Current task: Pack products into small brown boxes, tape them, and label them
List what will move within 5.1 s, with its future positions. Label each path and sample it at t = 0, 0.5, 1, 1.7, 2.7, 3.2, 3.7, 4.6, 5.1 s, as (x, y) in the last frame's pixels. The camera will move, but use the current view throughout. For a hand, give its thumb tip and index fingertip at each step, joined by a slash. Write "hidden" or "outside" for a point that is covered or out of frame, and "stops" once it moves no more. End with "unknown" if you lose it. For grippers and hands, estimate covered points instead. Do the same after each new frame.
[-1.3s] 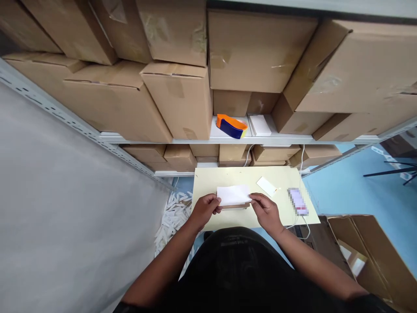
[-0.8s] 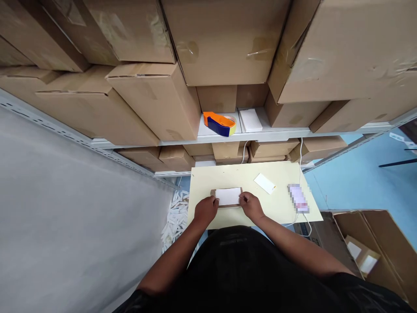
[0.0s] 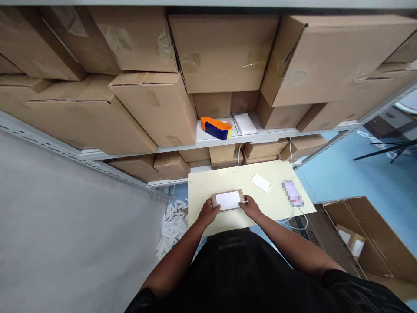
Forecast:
small brown taped box: (227, 200) (237, 194) (306, 199) (413, 229) outside hidden hidden hidden hidden
white shipping label: (228, 200) (238, 194) (315, 202) outside hidden hidden hidden hidden hidden
left hand: (218, 205)/(214, 202) (225, 195)/(220, 186) (303, 198)/(291, 185) outside/(408, 204) (416, 234)/(401, 232) (349, 275)/(338, 268) outside outside outside
right hand: (240, 202)/(242, 198) (257, 198)/(255, 197) (343, 213)/(331, 207) outside outside (388, 243)/(374, 239) unknown

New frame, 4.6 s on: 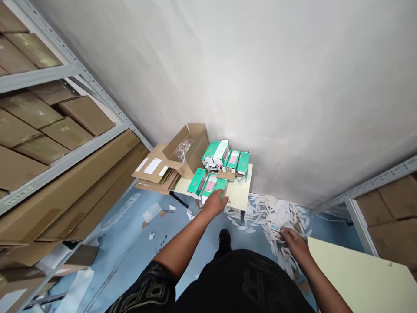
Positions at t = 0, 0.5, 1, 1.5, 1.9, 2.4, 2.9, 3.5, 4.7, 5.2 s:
green product box: (221, 152) (217, 144) (220, 144) (229, 151) (266, 189) outside outside outside outside outside
left hand: (227, 197)/(225, 192) (221, 157)/(219, 152) (222, 155)/(219, 147) (223, 154)/(226, 152) (257, 186)/(265, 187) (342, 304)/(340, 282) outside outside outside outside

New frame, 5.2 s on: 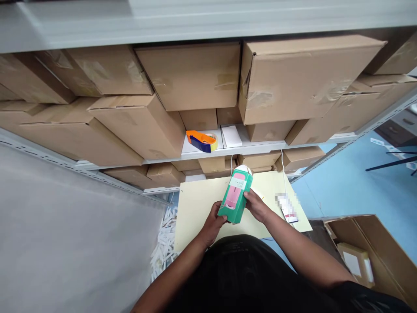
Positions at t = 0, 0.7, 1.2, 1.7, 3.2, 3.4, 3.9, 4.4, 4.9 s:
green product box: (236, 195) (229, 209) (233, 212) (233, 209) (233, 205) (233, 213) stops
pink bottle: hidden hidden (233, 206) (232, 205) (243, 186) (234, 191) (241, 196) (244, 201) (247, 207)
left hand: (228, 216)/(226, 206) (223, 200)/(223, 201) (226, 212)/(230, 201) (226, 210)/(228, 199) (232, 209)/(230, 195) (221, 190)/(224, 185) (247, 198)/(240, 190) (250, 203)/(241, 193) (255, 212)/(241, 197)
right hand: (243, 193)/(239, 189) (233, 214)/(232, 199) (238, 210)/(237, 200) (240, 206)/(236, 203) (259, 190)/(260, 183) (249, 204)/(250, 191) (247, 221)/(243, 199) (253, 223)/(248, 204) (252, 227)/(251, 202)

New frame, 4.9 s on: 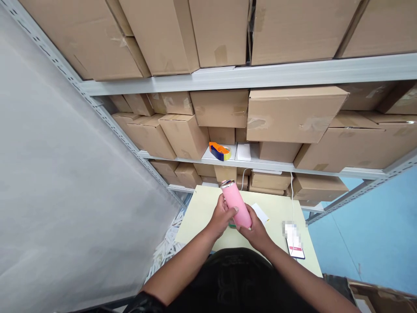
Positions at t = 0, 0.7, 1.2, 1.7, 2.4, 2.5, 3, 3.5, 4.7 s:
green product box: (232, 225) (233, 220) (233, 216) (237, 220) (237, 218) (237, 218) (236, 217) stops
pink bottle: (237, 205) (234, 207) (242, 197) (237, 197) (233, 214) (233, 215) hidden hidden hidden
left hand: (239, 206)/(234, 196) (229, 207)/(241, 201) (227, 196)/(230, 201) (227, 208)/(226, 210) (229, 213)/(228, 215) (229, 214)/(228, 215) (227, 213)/(227, 215) (228, 213)/(228, 215) (229, 218)/(231, 211)
right hand: (238, 225)/(243, 205) (257, 185)/(245, 186) (253, 183)/(255, 180) (242, 191)/(250, 183) (233, 216)/(232, 212) (234, 216)/(233, 216) (231, 220)/(229, 218) (232, 223)/(232, 221) (238, 218)/(240, 213)

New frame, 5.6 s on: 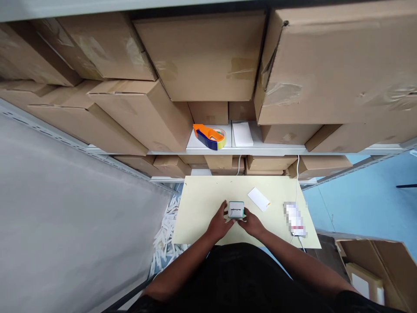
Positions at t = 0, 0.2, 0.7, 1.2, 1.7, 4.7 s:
green product box: (236, 210) (236, 211) (199, 186) (198, 182) stops
left hand: (234, 221)/(229, 203) (231, 222)/(231, 211) (194, 193)/(195, 185) (184, 200)/(185, 196) (179, 221)/(183, 220) outside
right hand: (239, 221)/(239, 210) (238, 219)/(236, 211) (198, 195)/(201, 187) (204, 176)/(205, 171) (214, 158)/(216, 151) unknown

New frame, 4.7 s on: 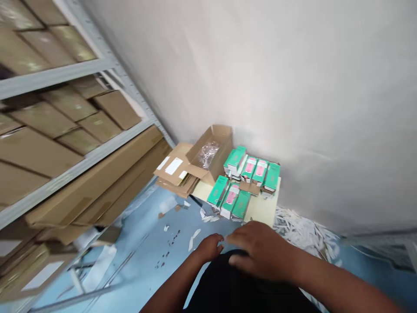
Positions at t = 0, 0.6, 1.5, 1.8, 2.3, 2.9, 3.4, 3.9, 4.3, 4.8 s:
flattened brown carton with white labels: (175, 163) (175, 163) (171, 168) (159, 160) (138, 142) (191, 194) (263, 223) outside outside outside
left hand: (222, 248)/(223, 241) (166, 189)/(168, 185) (152, 167)/(153, 167) (134, 164)/(137, 163) (108, 159)/(117, 159) (114, 177)/(116, 175) (216, 215)/(224, 198) outside/(365, 295) outside outside
right hand: (229, 265)/(223, 248) (218, 211)/(221, 210) (187, 198)/(192, 199) (185, 196)/(189, 197) (177, 195)/(181, 192) (198, 178)/(212, 172) outside outside outside outside

